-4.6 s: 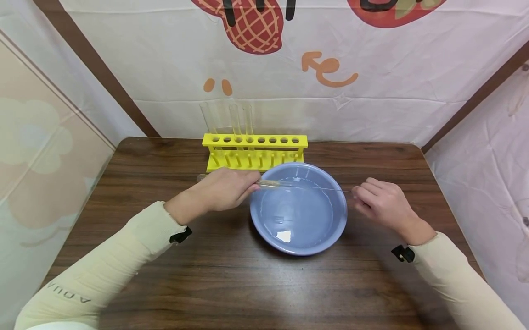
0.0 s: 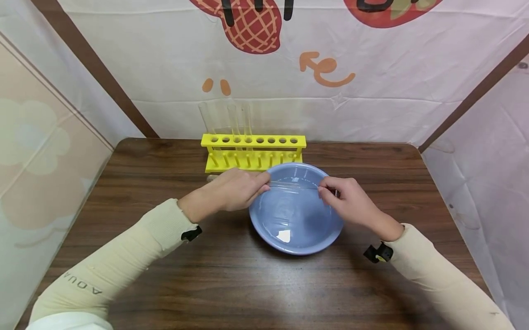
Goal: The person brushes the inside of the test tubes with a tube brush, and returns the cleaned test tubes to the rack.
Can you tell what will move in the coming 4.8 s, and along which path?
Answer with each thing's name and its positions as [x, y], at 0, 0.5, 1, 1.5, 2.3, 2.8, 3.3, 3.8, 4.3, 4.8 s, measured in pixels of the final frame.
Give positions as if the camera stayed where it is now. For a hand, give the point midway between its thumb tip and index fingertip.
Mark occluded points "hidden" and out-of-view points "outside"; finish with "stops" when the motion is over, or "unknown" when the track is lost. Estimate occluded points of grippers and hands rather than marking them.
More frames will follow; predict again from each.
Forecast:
wire-handled test tube brush: [269, 183] [270, 184] [273, 184] [289, 184] [308, 184] [317, 186] [322, 187] [324, 191] [335, 193] [333, 203]
clear glass test tube: [254, 182] [255, 183] [253, 183] [243, 180] [235, 182] [232, 182] [229, 183] [226, 182] [216, 177] [210, 154]
left hand: [256, 189] [256, 189] [256, 190] [243, 187] [235, 188] [232, 188] [228, 188] [226, 188] [218, 180] [210, 155]
right hand: [309, 195] [312, 195] [318, 195] [332, 191] [349, 191] [359, 188] [363, 193] [368, 206] [377, 208] [373, 214]

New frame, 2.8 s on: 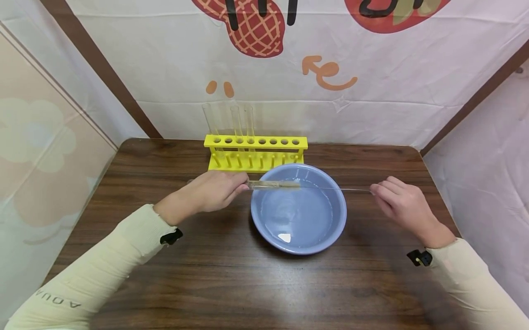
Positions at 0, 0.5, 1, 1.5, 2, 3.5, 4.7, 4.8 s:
wire-handled test tube brush: [319, 188] [323, 189] [326, 194] [337, 195] [335, 205] [329, 209] stops
clear glass test tube: [235, 183] [232, 185] [228, 184] [219, 178] [213, 156] [216, 114] [224, 133] [224, 134]
left hand: [234, 189] [231, 189] [228, 189] [221, 181] [213, 156] [214, 112] [216, 133] [216, 134]
right hand: [361, 191] [364, 196] [370, 208] [379, 210] [375, 216] [368, 221] stops

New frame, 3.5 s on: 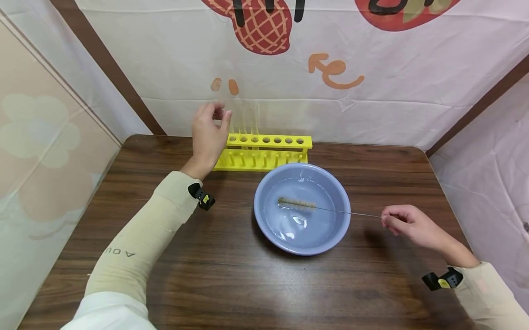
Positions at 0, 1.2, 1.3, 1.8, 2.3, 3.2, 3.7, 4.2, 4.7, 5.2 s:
wire-handled test tube brush: [333, 210] [332, 210] [332, 210] [332, 211] [331, 211] [332, 210] [329, 210] [333, 210] [339, 204] [343, 197]
clear glass test tube: [221, 112] [228, 131] stops
clear glass test tube: [242, 132] [242, 132] [242, 132] [242, 132] [242, 131] [237, 112] [233, 119] [234, 142] [231, 161] [234, 169]
left hand: [218, 110] [220, 130] [220, 131] [227, 135] [232, 137] [224, 112] [228, 123] [228, 139] [228, 159] [230, 168]
right hand: [372, 222] [370, 222] [370, 223] [371, 223] [369, 224] [370, 228] [367, 227] [374, 221] [382, 216] [387, 212]

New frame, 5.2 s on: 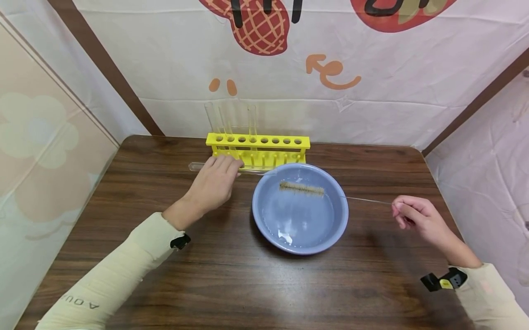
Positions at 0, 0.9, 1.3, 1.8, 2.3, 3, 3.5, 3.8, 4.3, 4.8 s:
wire-handled test tube brush: [341, 196] [340, 191] [326, 188] [311, 184] [286, 180] [287, 182] [287, 182] [291, 182] [311, 184] [323, 185]
clear glass test tube: [233, 169] [244, 176] [247, 176] [253, 175] [269, 177] [274, 180] [271, 179] [271, 180] [257, 178] [252, 178]
left hand: [228, 168] [241, 176] [246, 178] [251, 177] [269, 180] [272, 181] [269, 181] [268, 180] [254, 181] [249, 182]
right hand: [385, 210] [381, 206] [367, 201] [353, 196] [329, 196] [335, 195] [339, 193] [341, 193] [354, 194] [368, 194]

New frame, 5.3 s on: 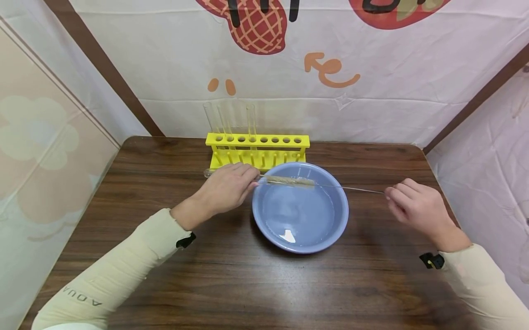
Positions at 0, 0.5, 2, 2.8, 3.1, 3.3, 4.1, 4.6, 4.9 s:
wire-handled test tube brush: [332, 186] [340, 189] [340, 186] [314, 181] [298, 182] [293, 181] [282, 178] stops
clear glass test tube: [250, 178] [248, 178] [245, 175] [253, 175] [259, 177] [261, 177] [268, 177] stops
left hand: [246, 182] [246, 182] [244, 177] [251, 176] [258, 180] [261, 179] [267, 180] stops
right hand: [378, 193] [391, 192] [392, 191] [362, 185] [347, 187] [339, 188] [323, 189] [327, 196] [329, 193]

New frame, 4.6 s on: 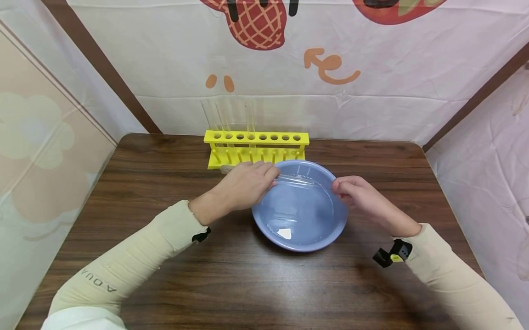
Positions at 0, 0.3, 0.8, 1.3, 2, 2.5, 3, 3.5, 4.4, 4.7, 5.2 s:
wire-handled test tube brush: [280, 178] [283, 178] [286, 179] [299, 183] [316, 184] [325, 183] [330, 183] [340, 182] [356, 188] [350, 196] [346, 196]
clear glass test tube: [267, 176] [267, 177] [268, 177] [261, 178] [252, 176] [248, 175] [246, 176] [245, 174] [230, 170] [230, 161] [229, 140]
left hand: [266, 179] [266, 179] [267, 181] [259, 182] [248, 179] [245, 180] [244, 180] [242, 179] [228, 171] [228, 161] [228, 138]
right hand: [326, 194] [329, 191] [331, 192] [343, 194] [362, 194] [371, 194] [374, 192] [385, 187] [403, 193] [393, 198] [387, 201]

